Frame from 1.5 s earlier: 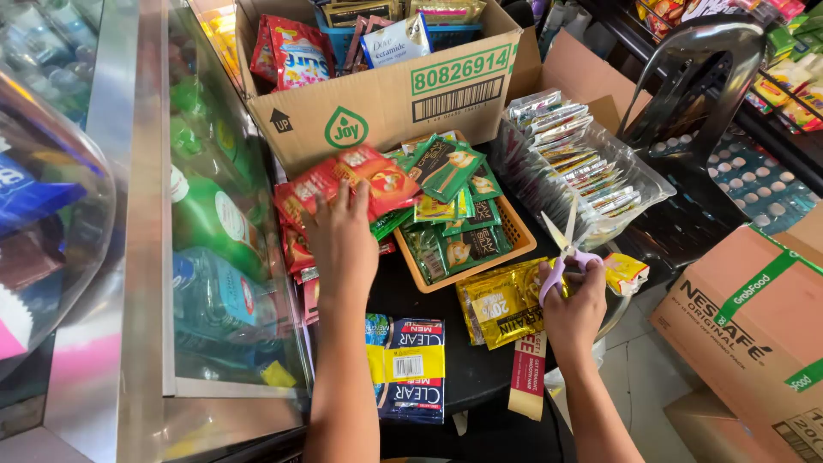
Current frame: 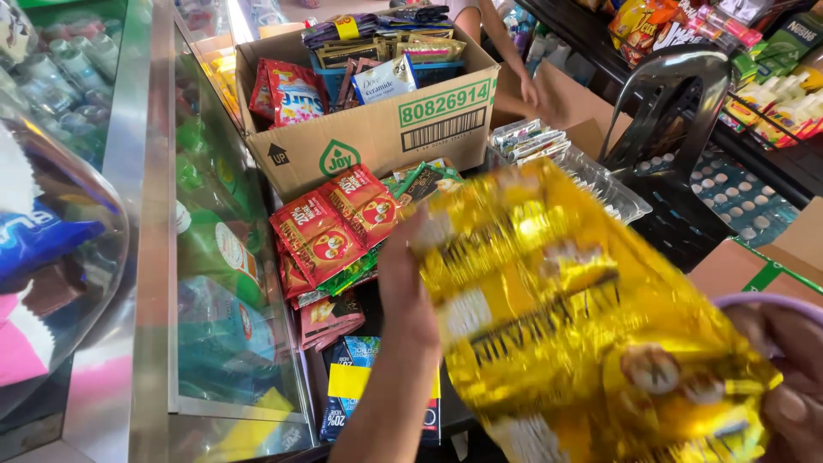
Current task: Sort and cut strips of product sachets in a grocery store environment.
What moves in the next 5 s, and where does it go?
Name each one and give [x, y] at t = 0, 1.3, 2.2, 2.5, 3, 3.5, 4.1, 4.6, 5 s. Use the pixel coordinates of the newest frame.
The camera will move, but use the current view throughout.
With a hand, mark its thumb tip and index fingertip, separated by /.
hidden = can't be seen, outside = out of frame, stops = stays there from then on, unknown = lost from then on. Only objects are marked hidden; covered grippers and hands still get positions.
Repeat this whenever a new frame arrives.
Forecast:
purple-handled scissors: [769, 309] [563, 330] [558, 205] [532, 216] [467, 410] [440, 367] [436, 370] stops
strip of gold Vitakeratin sachets: [579, 322] [435, 285] [436, 230] [413, 250] [411, 265] [404, 275] [402, 277] stops
left hand: [417, 213]/[446, 203] [419, 335]/[402, 305] [400, 280]/[385, 255] [360, 297]/[302, 276] [354, 326]/[295, 304] [352, 333]/[294, 310] [351, 335]/[292, 312] stops
right hand: [756, 381]/[763, 357] [503, 337]/[518, 337] [502, 189]/[542, 187] [512, 242]/[540, 227] [480, 440]/[476, 448] [457, 395]/[463, 414] [454, 404]/[456, 417] stops

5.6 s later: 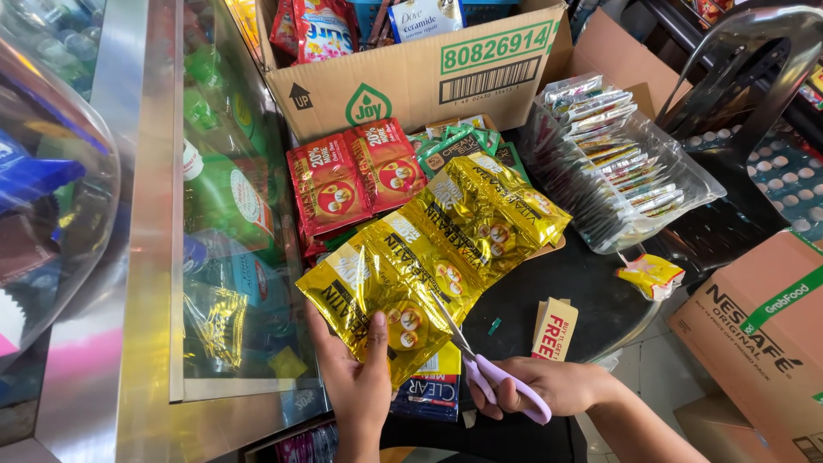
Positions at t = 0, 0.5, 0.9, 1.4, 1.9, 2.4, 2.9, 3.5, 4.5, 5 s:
purple-handled scissors: [471, 358] [466, 364] [460, 359] [462, 356] [458, 341] [519, 358] [528, 367] [530, 363] [527, 360] [534, 362]
strip of gold Vitakeratin sachets: [435, 257] [430, 260] [431, 264] [432, 268] [433, 268] [458, 298] [475, 319] [474, 314] [480, 307] [488, 308]
left hand: [381, 316]/[320, 283] [374, 315]/[315, 282] [379, 319]/[322, 284] [383, 323]/[330, 287] [385, 325]/[335, 290] [328, 302]/[359, 306] [443, 354]/[437, 269] [448, 357]/[449, 282] [452, 347]/[456, 301] [465, 354]/[477, 311]
right hand: [493, 399]/[487, 410] [484, 402]/[493, 412] [494, 394]/[484, 419] [475, 382]/[482, 409] [466, 366]/[481, 394] [549, 401]/[567, 397] [569, 392]/[562, 412] [561, 414]/[583, 407] [558, 405]/[574, 402] [562, 405]/[574, 400]

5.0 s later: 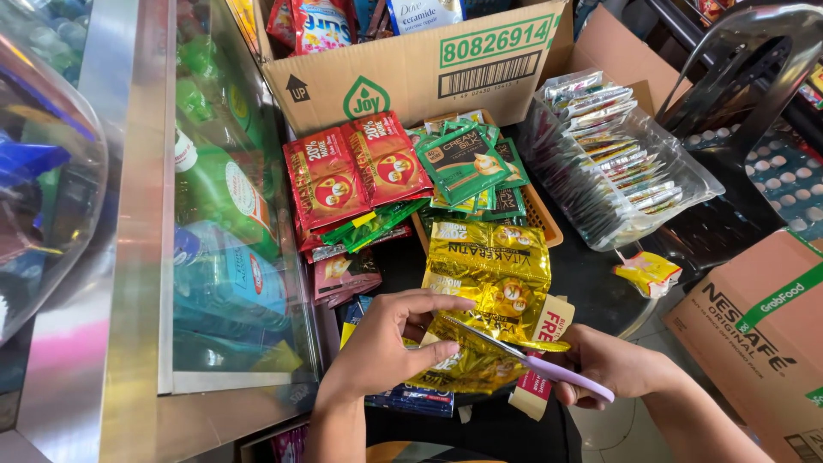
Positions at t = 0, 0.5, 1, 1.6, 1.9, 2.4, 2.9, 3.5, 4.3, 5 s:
purple-handled scissors: [527, 360] [517, 356] [664, 337] [753, 308] [577, 172] [494, 243] [537, 274] [704, 50] [508, 388] [455, 346]
strip of gold Vitakeratin sachets: [481, 306] [481, 303] [474, 292] [445, 286] [440, 290] [403, 309] [410, 321] [435, 112] [429, 223] [428, 220]
single gold Vitakeratin sachet: hidden hidden hidden [601, 289] [514, 185] [539, 207] stops
left hand: [457, 352]/[469, 309] [462, 355]/[474, 309] [448, 354]/[443, 262] [394, 313]/[371, 313] [386, 323]/[367, 317] [326, 328]/[349, 302] [357, 342]/[360, 290] [351, 136]/[374, 70] [370, 294]/[347, 267] [371, 290]/[356, 268]
right hand: [554, 402]/[566, 397] [550, 399]/[563, 398] [603, 407]/[584, 321] [649, 298]/[678, 284] [541, 166]/[556, 167] [494, 300]/[504, 237] [492, 286]/[519, 222] [635, 63]/[667, 69] [535, 419]/[522, 391] [464, 375]/[464, 394]

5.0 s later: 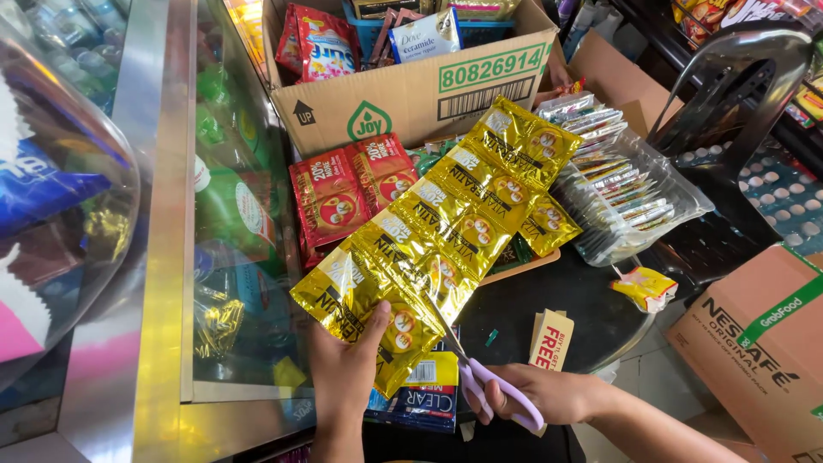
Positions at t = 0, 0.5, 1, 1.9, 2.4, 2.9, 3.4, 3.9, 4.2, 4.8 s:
purple-handled scissors: [468, 364] [466, 361] [458, 349] [448, 344] [428, 316] [418, 303] [410, 305] [406, 285] [454, 257] [556, 112]
strip of gold Vitakeratin sachets: [440, 238] [437, 240] [436, 236] [434, 243] [432, 242] [430, 244] [428, 246] [463, 201] [463, 201] [441, 248]
single gold Vitakeratin sachet: hidden hidden hidden hidden hidden hidden hidden [358, 331] [375, 297] [499, 134]
left hand: [384, 307]/[369, 286] [381, 306]/[364, 282] [380, 310]/[366, 287] [378, 311]/[361, 291] [375, 310]/[355, 286] [371, 313]/[355, 289] [369, 316]/[348, 291] [373, 322]/[357, 298] [358, 300]/[342, 274] [404, 286]/[373, 264]
right hand: [478, 393]/[477, 413] [476, 400]/[494, 405] [464, 381]/[476, 390] [450, 364]/[466, 380] [437, 345]/[464, 365] [435, 343]/[460, 344] [424, 330]/[445, 349] [410, 320]/[426, 329] [424, 320]/[446, 299] [523, 152]/[536, 150]

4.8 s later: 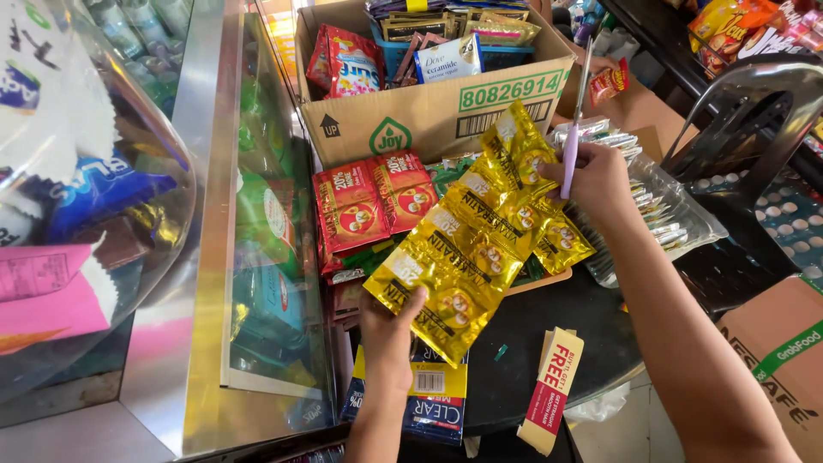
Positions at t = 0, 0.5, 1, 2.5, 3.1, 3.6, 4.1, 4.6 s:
purple-handled scissors: [572, 132] [532, 117] [506, 428] [471, 376] [465, 358] [459, 355] [451, 340] [443, 323]
strip of gold Vitakeratin sachets: [457, 257] [479, 266] [448, 260] [445, 269] stops
single gold Vitakeratin sachet: [517, 152] [474, 169] [458, 180] stops
left hand: [420, 292]/[391, 270] [439, 300]/[437, 281] [366, 278]/[347, 254] [359, 289]/[358, 278] [358, 291]/[354, 277] [356, 298]/[353, 289] [359, 302]/[358, 296] [357, 301]/[357, 297]
right hand: [539, 170]/[552, 168] [500, 152]/[522, 147] [547, 460]/[544, 440] [482, 404]/[494, 435] [480, 392]/[494, 415] [464, 381]/[483, 407] [456, 351]/[476, 399] [445, 338]/[470, 385]

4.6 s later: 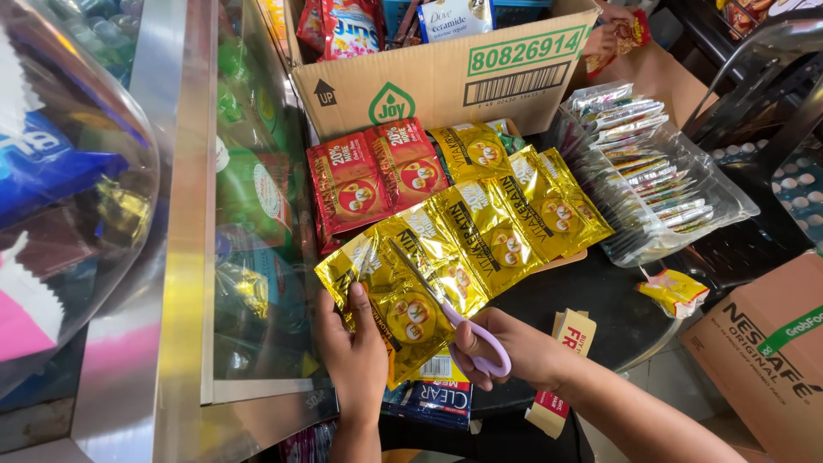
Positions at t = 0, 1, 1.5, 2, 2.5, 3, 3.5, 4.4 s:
purple-handled scissors: [449, 310] [442, 295] [429, 283] [468, 252] [577, 142] [540, 397] [514, 366] [503, 377]
strip of gold Vitakeratin sachets: [445, 253] [450, 259] [449, 260] [496, 231] [473, 254] [492, 255] [487, 267] [475, 272]
single gold Vitakeratin sachet: hidden hidden hidden [415, 303] [506, 155] stops
left hand: [356, 287]/[356, 282] [360, 293]/[360, 288] [361, 298]/[359, 288] [375, 291]/[367, 262] [427, 302]/[396, 282] [438, 275]/[422, 262] [430, 291]/[416, 272] [417, 292]/[402, 274]
right hand: [452, 326]/[477, 374] [454, 304]/[460, 351] [438, 296]/[452, 337] [449, 308]/[460, 293] [544, 175]/[553, 180] [564, 436]/[540, 439] [542, 403]/[510, 424] [505, 418]/[520, 430]

